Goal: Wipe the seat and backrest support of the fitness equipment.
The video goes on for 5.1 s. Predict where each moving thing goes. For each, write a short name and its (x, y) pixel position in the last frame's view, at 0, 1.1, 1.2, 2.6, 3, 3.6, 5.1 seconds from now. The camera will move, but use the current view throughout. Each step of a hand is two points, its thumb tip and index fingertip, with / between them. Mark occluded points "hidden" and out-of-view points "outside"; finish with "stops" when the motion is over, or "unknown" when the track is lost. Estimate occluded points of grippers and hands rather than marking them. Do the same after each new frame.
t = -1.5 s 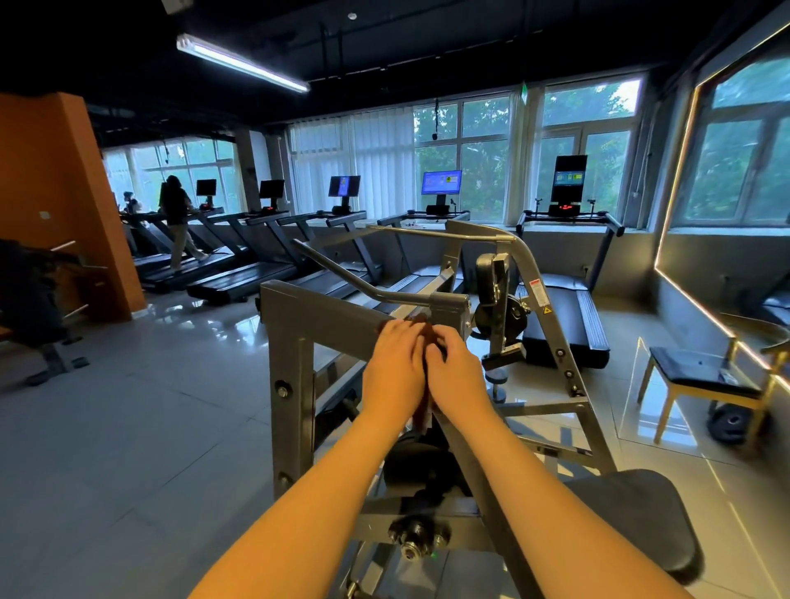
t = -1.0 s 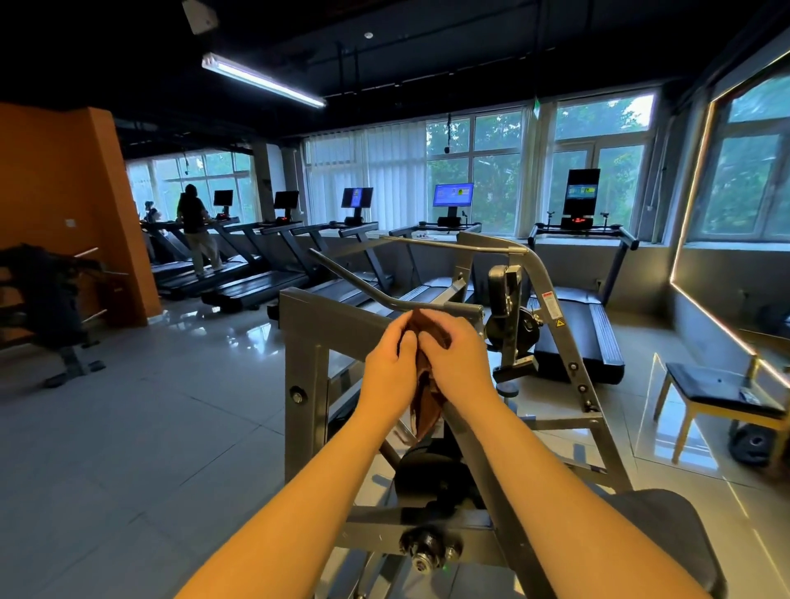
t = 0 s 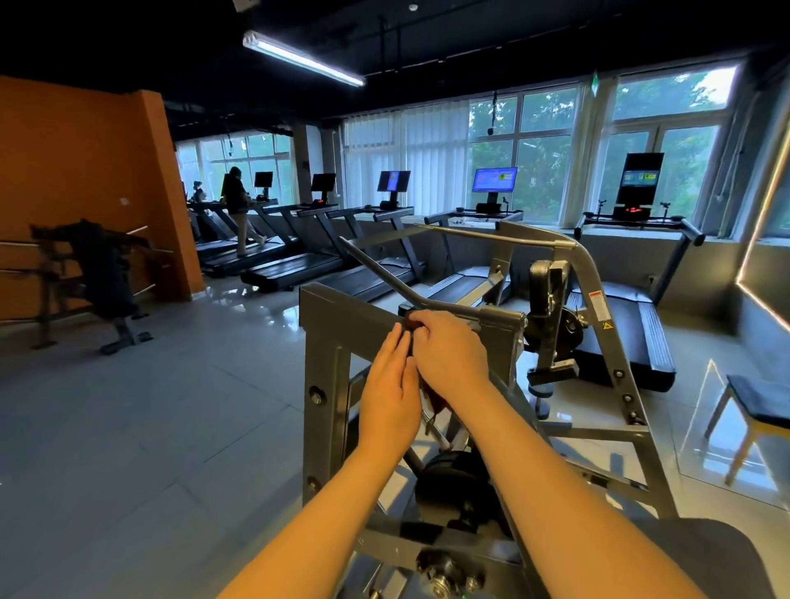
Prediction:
brown cleaning cloth: (430, 389) (526, 444) (513, 399) (506, 441) (489, 428) (487, 451) (560, 510)
left hand: (410, 358)/(404, 326) (507, 463)/(490, 425) (504, 462)/(489, 426) (502, 442)/(495, 408) (477, 417)/(468, 386) (504, 448)/(507, 425) (539, 506)/(550, 477)
right hand: (423, 320)/(411, 309) (527, 429)/(519, 398) (513, 418)/(502, 388) (529, 437)/(517, 405) (531, 436)/(517, 406) (505, 418)/(494, 387) (557, 514)/(558, 475)

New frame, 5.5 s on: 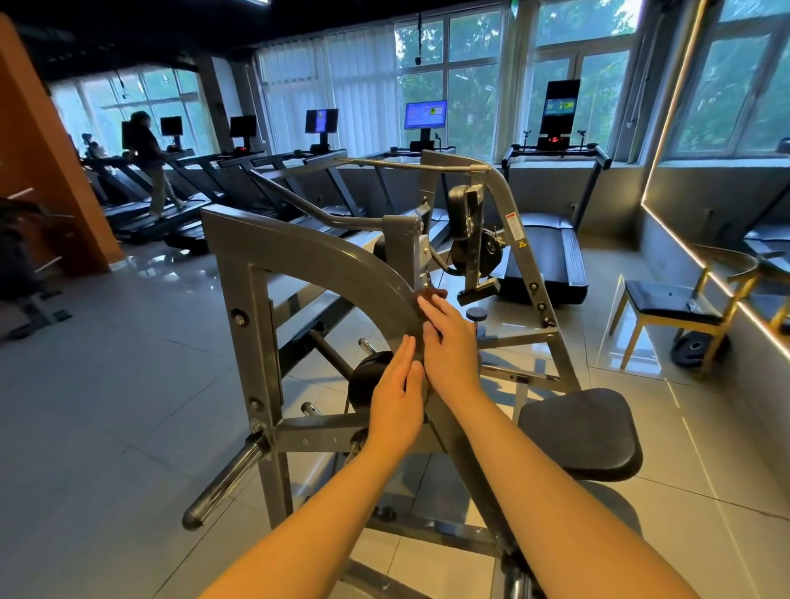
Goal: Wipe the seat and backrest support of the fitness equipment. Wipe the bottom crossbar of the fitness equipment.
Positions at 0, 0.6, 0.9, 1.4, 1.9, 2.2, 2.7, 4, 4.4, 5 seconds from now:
brown cleaning cloth: (430, 303) (443, 334) (438, 318) (426, 321) (355, 286) (357, 306) (395, 356) (456, 409) (472, 441) (474, 418)
left hand: (415, 362)/(408, 335) (416, 366)/(411, 335) (413, 365)/(406, 337) (397, 355)/(395, 331) (339, 314)/(344, 294) (335, 320)/(343, 299) (372, 349)/(386, 336) (432, 399)/(425, 371) (442, 423)/(434, 397) (452, 427)/(438, 404)
right hand: (428, 321)/(420, 298) (439, 349)/(434, 325) (426, 333)/(423, 309) (415, 332)/(413, 309) (347, 301)/(347, 281) (355, 317)/(354, 295) (407, 355)/(410, 336) (474, 395)/(468, 375) (485, 427)/(481, 409) (476, 415)/(474, 397)

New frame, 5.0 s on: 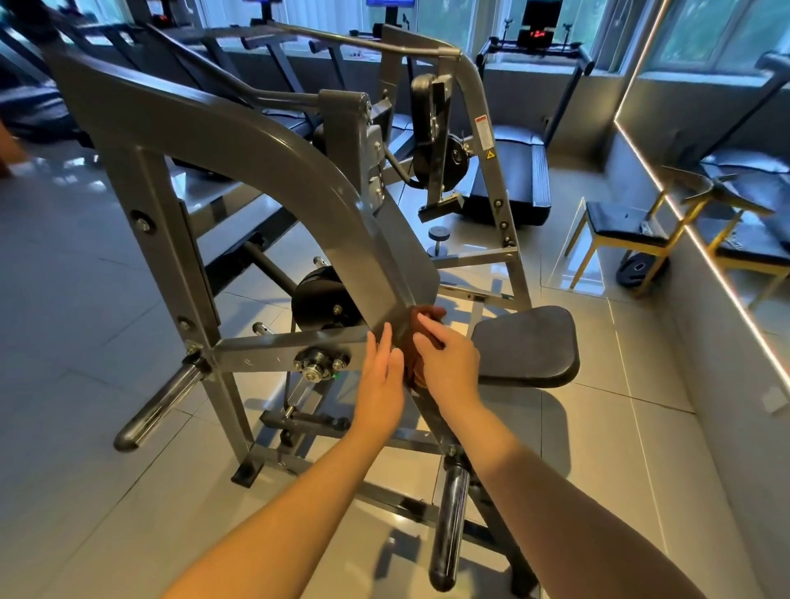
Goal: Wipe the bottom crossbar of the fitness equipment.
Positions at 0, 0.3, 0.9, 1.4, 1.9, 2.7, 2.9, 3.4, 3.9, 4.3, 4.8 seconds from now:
brown cleaning cloth: (422, 336) (424, 361) (412, 335) (406, 334) (393, 363) (366, 364) (353, 358) (320, 345) (328, 328) (263, 341) (275, 342)
left hand: (398, 346)/(385, 322) (398, 346)/(388, 321) (393, 347)/(385, 323) (387, 350)/(383, 327) (371, 359)/(377, 332) (352, 352)/(369, 345) unknown
right hand: (424, 333)/(424, 314) (435, 354)/(437, 335) (418, 335)/(418, 314) (413, 330)/(416, 311) (405, 354)/(413, 345) (369, 347)/(383, 347) unknown

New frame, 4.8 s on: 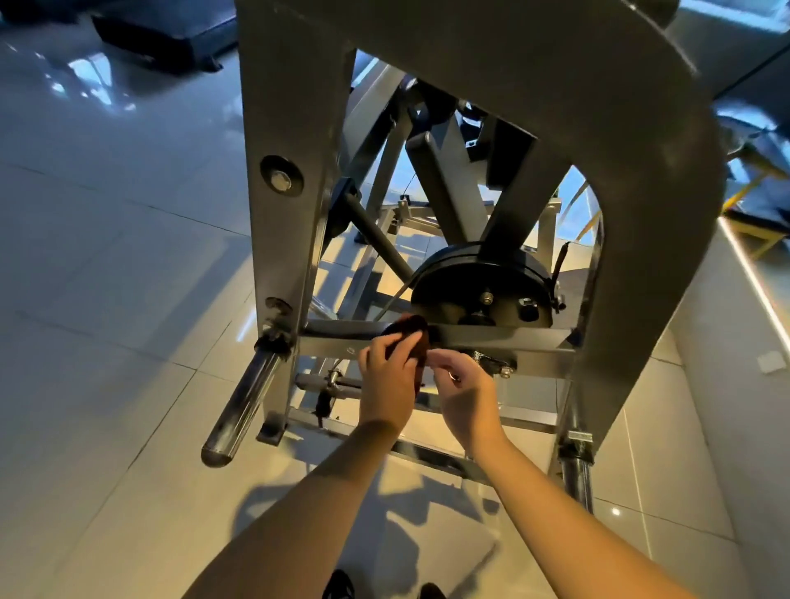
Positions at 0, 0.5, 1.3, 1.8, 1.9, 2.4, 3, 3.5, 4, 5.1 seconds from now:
brown cleaning cloth: (409, 337) (416, 346) (396, 357) (367, 342) (361, 341) (347, 349) (345, 356) (339, 351) (340, 355) (385, 361)
left hand: (410, 357)/(413, 334) (429, 358)/(421, 334) (368, 343)/(384, 331) (351, 330)/(363, 326) (349, 331)/(358, 333) (333, 360)/(331, 350) (319, 345)/(334, 348) (322, 343)/(342, 331) (324, 343)/(343, 334) (350, 346)/(364, 345)
right hand: (436, 364)/(425, 354) (461, 378)/(446, 368) (410, 362)/(407, 341) (368, 362)/(376, 339) (359, 361)/(367, 337) (342, 362)/(358, 347) (340, 364)/(352, 352) (330, 355)/(324, 351) (330, 358)/(326, 356) (393, 360)/(396, 353)

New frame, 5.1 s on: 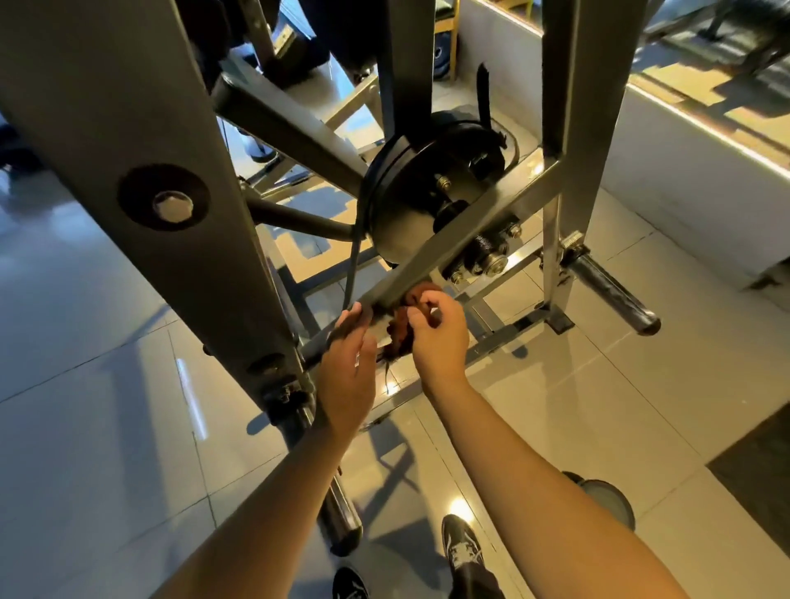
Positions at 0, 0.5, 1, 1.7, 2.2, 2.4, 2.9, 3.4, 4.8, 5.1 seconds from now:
brown cleaning cloth: (407, 316) (391, 281) (369, 296) (453, 216) (491, 205) (506, 191) (617, 217) (654, 239) (596, 234) (591, 226)
left hand: (370, 333)/(375, 321) (336, 370)/(328, 357) (348, 368)/(341, 355) (454, 261)/(449, 245) (485, 243)/(481, 246) (493, 241)/(493, 240) (611, 251)/(609, 223) (648, 235)/(657, 235) (596, 228)/(580, 222) (590, 223)/(567, 226)
right hand: (412, 309)/(410, 301) (399, 292)/(394, 275) (389, 315)/(372, 288) (448, 257)/(441, 228) (516, 237)/(497, 200) (517, 210)/(507, 189) (633, 233)/(617, 209) (661, 226)/(640, 222) (587, 209)/(565, 202) (594, 201)/(567, 201)

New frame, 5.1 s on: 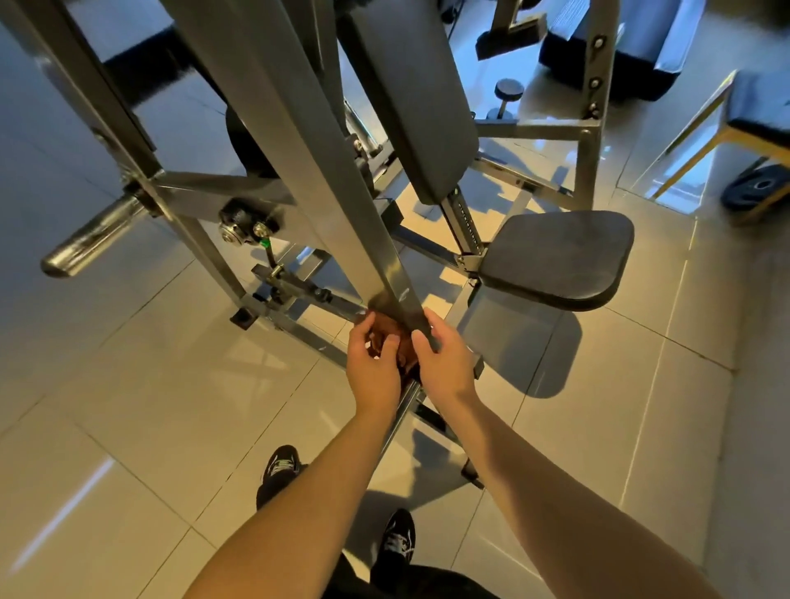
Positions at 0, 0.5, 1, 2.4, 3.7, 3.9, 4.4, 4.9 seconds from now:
brown cleaning cloth: (393, 342) (391, 341) (400, 349) (400, 289) (400, 300) (412, 329) (425, 340) (413, 362)
left hand: (391, 338)/(375, 315) (396, 336)/(383, 318) (401, 344)/(389, 321) (383, 316)/(398, 298) (378, 313)/(400, 303) (378, 306)/(391, 290) (390, 326)/(396, 301) (394, 350)/(412, 340)
right hand: (414, 328)/(418, 310) (420, 333)/(423, 311) (426, 332)/(424, 310) (408, 297)/(408, 273) (400, 310)/(401, 288) (421, 323)/(422, 302) (431, 343)/(432, 320) (423, 357)/(426, 335)

